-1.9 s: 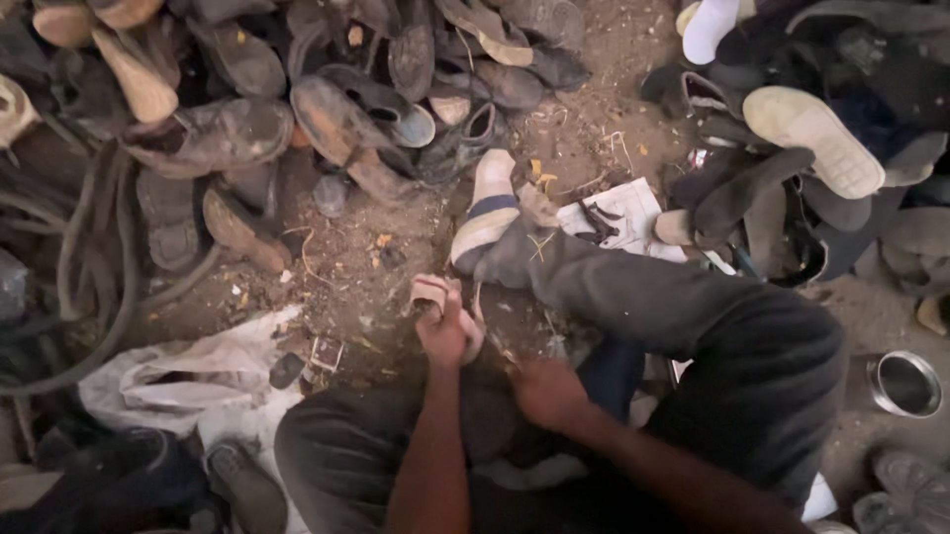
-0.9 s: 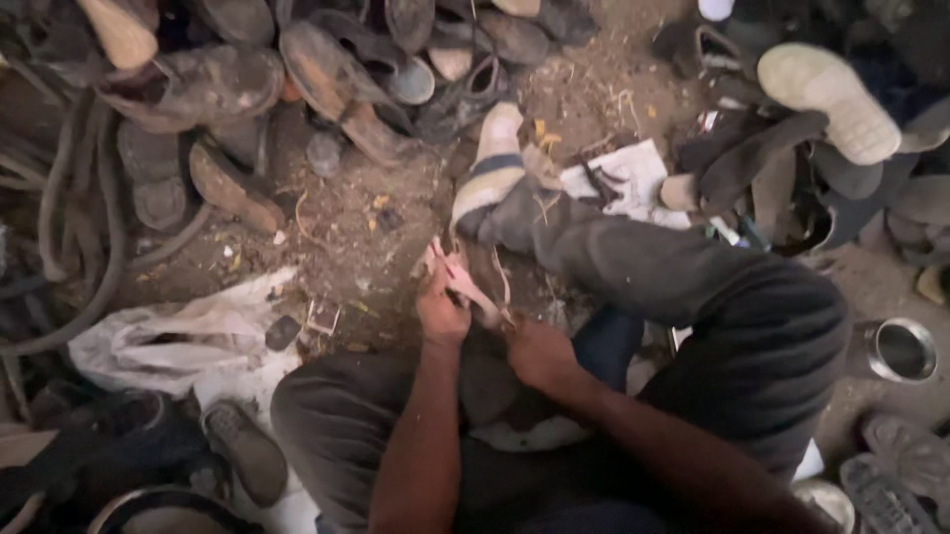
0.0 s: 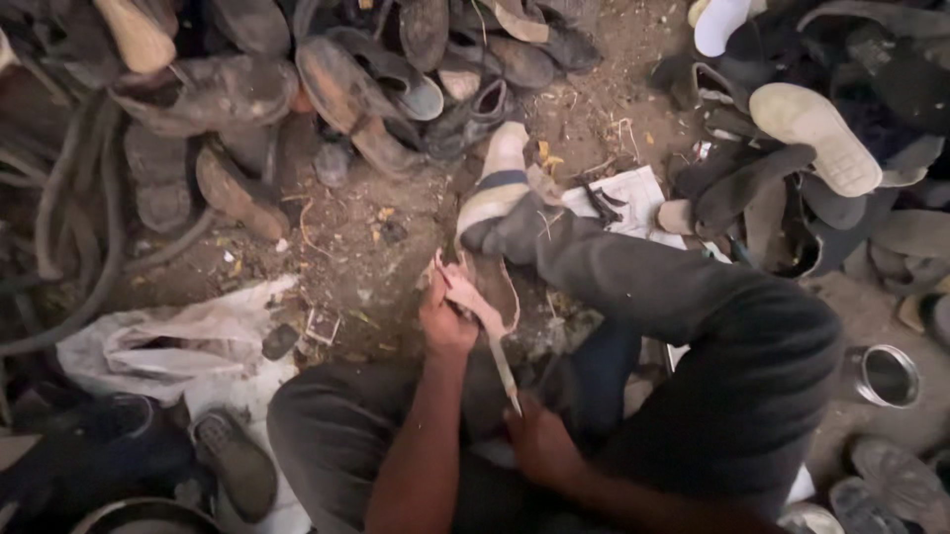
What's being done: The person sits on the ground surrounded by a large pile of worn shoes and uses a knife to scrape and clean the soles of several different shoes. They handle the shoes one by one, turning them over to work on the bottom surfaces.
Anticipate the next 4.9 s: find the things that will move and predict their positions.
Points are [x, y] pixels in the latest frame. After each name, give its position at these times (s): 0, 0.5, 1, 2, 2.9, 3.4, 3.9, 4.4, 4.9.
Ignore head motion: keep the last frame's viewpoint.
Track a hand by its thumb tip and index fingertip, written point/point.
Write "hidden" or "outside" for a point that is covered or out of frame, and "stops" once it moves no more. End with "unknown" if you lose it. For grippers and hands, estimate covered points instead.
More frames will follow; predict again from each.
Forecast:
knife: [505, 374] [512, 349] [503, 338] [508, 364] [453, 271] [496, 333] [530, 338] [565, 343] [533, 336]
small pink shoe: [479, 295] [483, 293] [487, 286] [487, 307] [466, 320] [481, 307] [487, 299] [494, 284] [486, 286]
left hand: [427, 265]/[442, 253] [437, 269]/[452, 264] [431, 270]/[450, 268] [467, 264]/[447, 267] [454, 287]/[442, 281] [440, 295]/[426, 301] [476, 342]/[463, 340] [461, 360]/[450, 354] [469, 281]/[432, 257]
right hand: [503, 390]/[502, 379] [509, 375]/[519, 364] [501, 370]/[506, 358] [542, 394]/[533, 378] [483, 316]/[480, 312] [509, 340]/[480, 307] [521, 355]/[499, 331] [601, 376]/[583, 352] [548, 346]/[539, 349]

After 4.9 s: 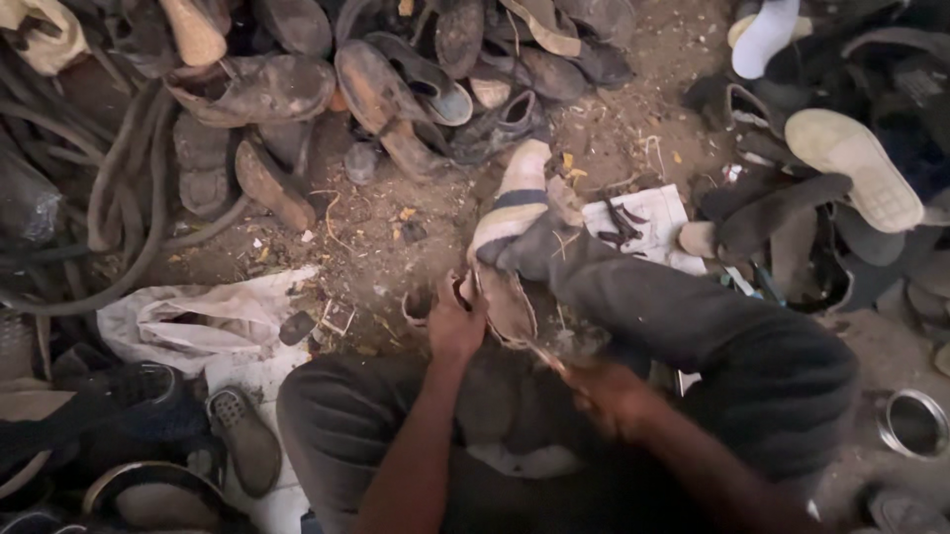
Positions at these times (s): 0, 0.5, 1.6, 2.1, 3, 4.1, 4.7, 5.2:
knife: [546, 357] [518, 363] [536, 330] [507, 335] [512, 330] [492, 317] [468, 310] [502, 318]
small pink shoe: [503, 304] [489, 304] [460, 327] hidden hidden hidden hidden hidden
worn dark shoe with orange-brown sole: [389, 110] [389, 110] [389, 110] [389, 110] [422, 260] [441, 270] [451, 267] [483, 274]
left hand: [487, 297]/[453, 272] [477, 301]/[460, 302] [446, 354]/[448, 355] [335, 224]/[315, 223] [430, 325]/[420, 302] [456, 312]/[454, 301] [450, 307]/[443, 299] [488, 316]/[485, 312]
right hand: [561, 369]/[552, 371] [533, 382]/[530, 370] [558, 371]/[554, 352] [531, 374]/[531, 356] [526, 372]/[525, 352] [507, 353]/[503, 334] [491, 344]/[491, 337] [514, 361]/[514, 351]

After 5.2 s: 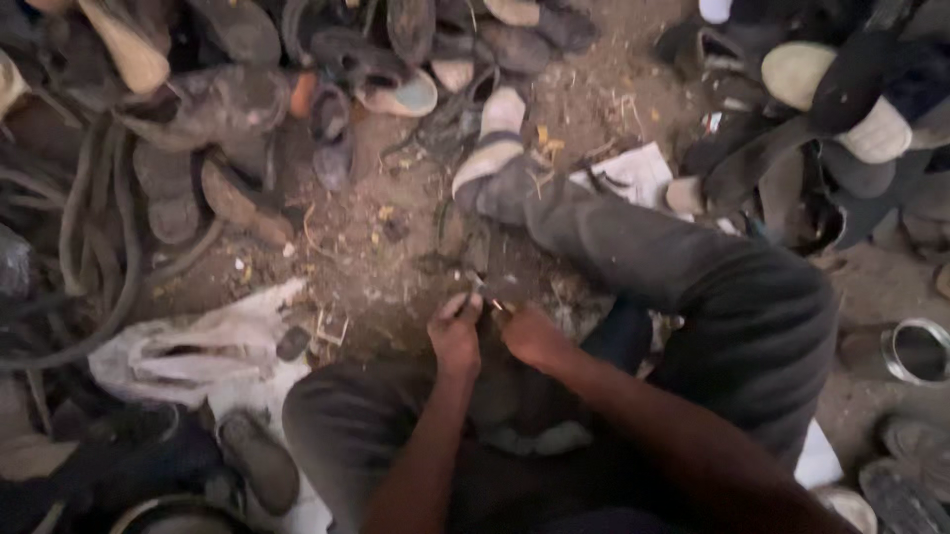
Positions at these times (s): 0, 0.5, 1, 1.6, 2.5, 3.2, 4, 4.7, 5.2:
knife: [493, 301] [538, 348] [542, 327] [538, 332] [521, 339] [519, 279] [505, 314] [487, 333] [502, 369]
worn dark shoe with orange-brown sole: [465, 255] [488, 267] [506, 270] [520, 272] [536, 271] [435, 279] [450, 277] [440, 281] [452, 269]
left hand: [477, 300]/[475, 296] [501, 315]/[507, 302] [504, 294]/[512, 290] [517, 280]/[530, 274] [558, 291]/[550, 276] [493, 277]/[491, 263] [482, 259]/[461, 277] [458, 260]/[452, 273] [456, 238]/[456, 251]
right hand: [509, 342]/[508, 333] [536, 368]/[535, 358] [545, 377]/[547, 368] [531, 343]/[526, 349] [518, 365]/[517, 365] [537, 302]/[533, 292] [504, 326]/[506, 320] [502, 368]/[498, 356] [515, 397]/[516, 393]

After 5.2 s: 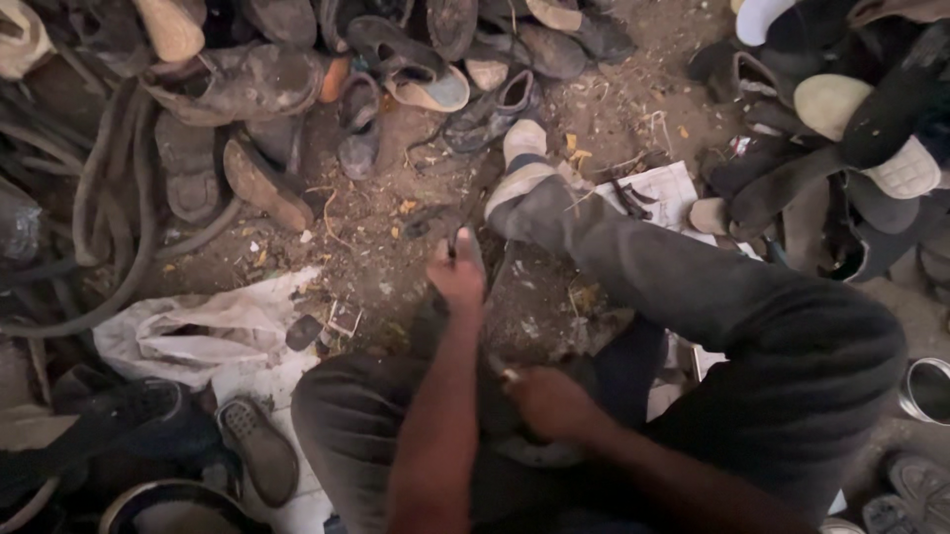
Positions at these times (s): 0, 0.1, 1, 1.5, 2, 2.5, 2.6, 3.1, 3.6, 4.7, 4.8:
knife: [502, 369] [519, 345] [497, 337] [497, 357] [521, 324] [519, 336] [522, 351] [513, 317] [495, 338] [497, 283] [500, 293]
worn dark shoe with orange-brown sole: [457, 267] [461, 265] [450, 260] [474, 268] [476, 258] [475, 260] [481, 263] [491, 267] [460, 283] [453, 258] [459, 259]
left hand: [464, 236]/[463, 249] [468, 232]/[462, 246] [446, 228]/[439, 228] [500, 318]/[464, 312] [499, 285]/[486, 301] [500, 291]/[489, 310] [498, 290]/[492, 305] [477, 286]/[469, 301] [424, 308]/[420, 309] [451, 258]/[443, 263] [454, 262]/[445, 265]
right hand: [514, 398]/[515, 393] [536, 382]/[540, 376] [502, 363]/[502, 358] [504, 379]/[507, 377] [522, 338]/[526, 339] [530, 365]/[529, 352] [526, 372]/[524, 356] [514, 365]/[513, 354] [497, 364]/[499, 361] [493, 290]/[497, 298] [494, 301]/[499, 304]

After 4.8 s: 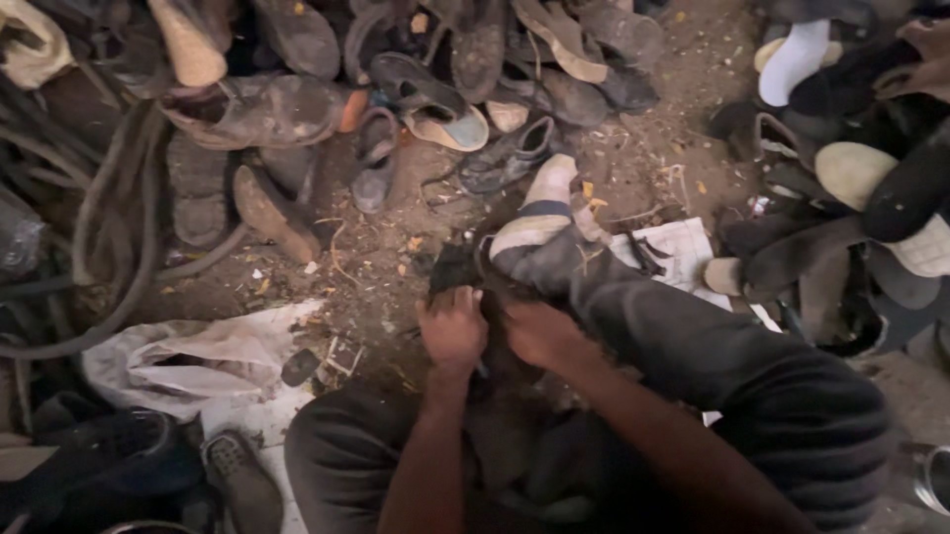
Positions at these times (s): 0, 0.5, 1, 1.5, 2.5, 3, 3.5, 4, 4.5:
knife: [521, 326] [538, 386] [522, 397] [520, 371] [517, 330] [519, 319] [549, 353] [531, 329] [511, 328]
worn dark shoe with orange-brown sole: [482, 289] [493, 325] [487, 351] [531, 327] hidden hidden hidden hidden hidden
dark shoe with curved brown sole: [275, 215] [275, 215] [275, 215] [275, 215] [259, 204] [410, 288] [462, 302] stops
left hand: [477, 291]/[468, 294] [444, 312]/[436, 318] [435, 349]/[428, 345] [628, 345]/[628, 308] [310, 246]/[263, 248] [391, 301]/[399, 288] [482, 335]/[464, 297] [486, 319]/[480, 312] [481, 313]/[477, 309]
right hand: [514, 334]/[518, 336] [561, 413]/[556, 398] [536, 404]/[523, 379] [576, 384]/[575, 358] [533, 368]/[535, 341] [527, 355]/[530, 336] [557, 397]/[562, 363] [543, 357]/[547, 342] [521, 349]/[521, 338]

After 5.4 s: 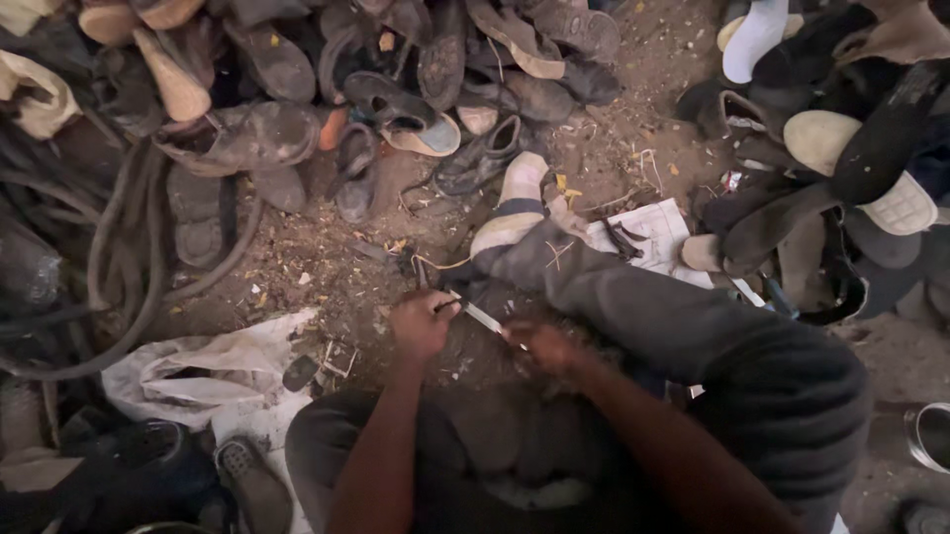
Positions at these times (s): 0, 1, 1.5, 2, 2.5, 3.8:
knife: [485, 319] [483, 312] [476, 320] [484, 331] [488, 330] [514, 366]
dark shoe with curved brown sole: [445, 285] [449, 281] [448, 278] [448, 283] [455, 290] [508, 321]
left hand: [461, 301]/[455, 294] [463, 299]/[454, 293] [464, 298]/[459, 294] [450, 290]/[448, 295] [475, 311]/[460, 304] [504, 311]/[495, 332]
right hand: [506, 335]/[501, 342] [495, 320]/[494, 312] [498, 355]/[486, 336] [489, 349]/[493, 341] [494, 338]/[493, 330] [518, 400]/[515, 393]

